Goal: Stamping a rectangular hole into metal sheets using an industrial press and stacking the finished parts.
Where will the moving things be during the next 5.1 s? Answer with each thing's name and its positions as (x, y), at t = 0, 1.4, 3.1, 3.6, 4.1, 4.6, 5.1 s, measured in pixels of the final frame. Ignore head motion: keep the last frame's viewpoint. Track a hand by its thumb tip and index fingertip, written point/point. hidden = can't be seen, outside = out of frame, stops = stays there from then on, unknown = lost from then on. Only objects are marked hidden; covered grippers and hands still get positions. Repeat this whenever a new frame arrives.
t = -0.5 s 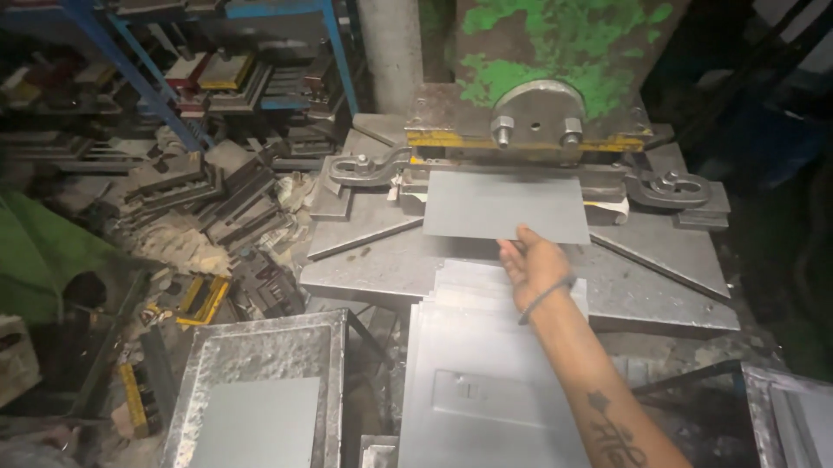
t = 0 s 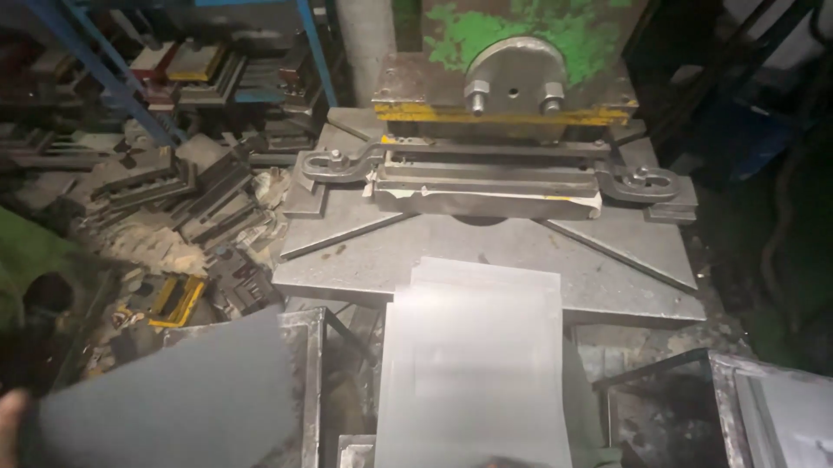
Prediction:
grey metal sheet: (176, 403) (495, 201) hidden hidden hidden hidden hidden
stack of stamped metal sheets: (477, 390) (477, 390) (477, 390) (474, 391) (484, 382) (513, 426) (548, 359)
left hand: (91, 389)/(84, 380) (424, 230)/(430, 233) (350, 284)/(357, 281) (409, 314)/(402, 311) (412, 335)/(394, 320) (412, 433)/(415, 396) (438, 346)/(429, 319)
right hand: (492, 438)/(484, 441) (531, 228)/(527, 231) unknown

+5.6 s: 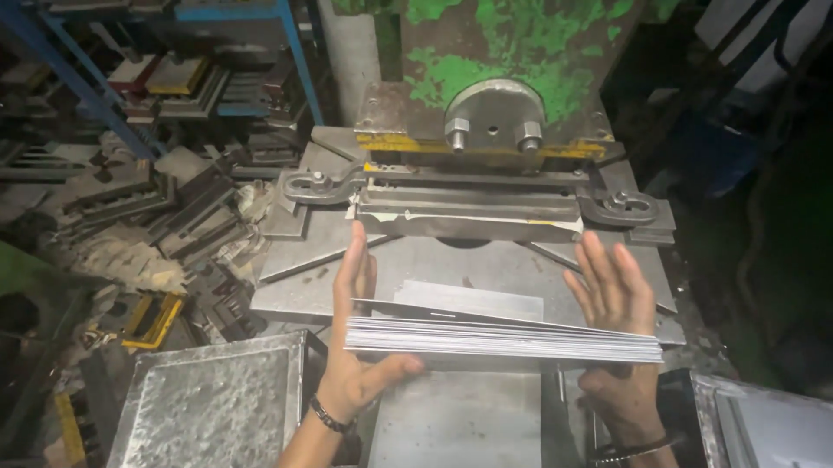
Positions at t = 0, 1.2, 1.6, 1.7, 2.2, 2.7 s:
stack of stamped metal sheets: (501, 342) (482, 320) (472, 322) (468, 318) (639, 431) outside
left hand: (415, 363)/(352, 234) (409, 337)/(359, 250) (408, 335)/(397, 314) (411, 333)/(396, 317) (570, 414)/(562, 407) (800, 465)/(746, 442)
right hand: (583, 383)/(617, 246) (525, 351)/(565, 258) (530, 343)/(537, 322) (530, 345)/(537, 339) unknown

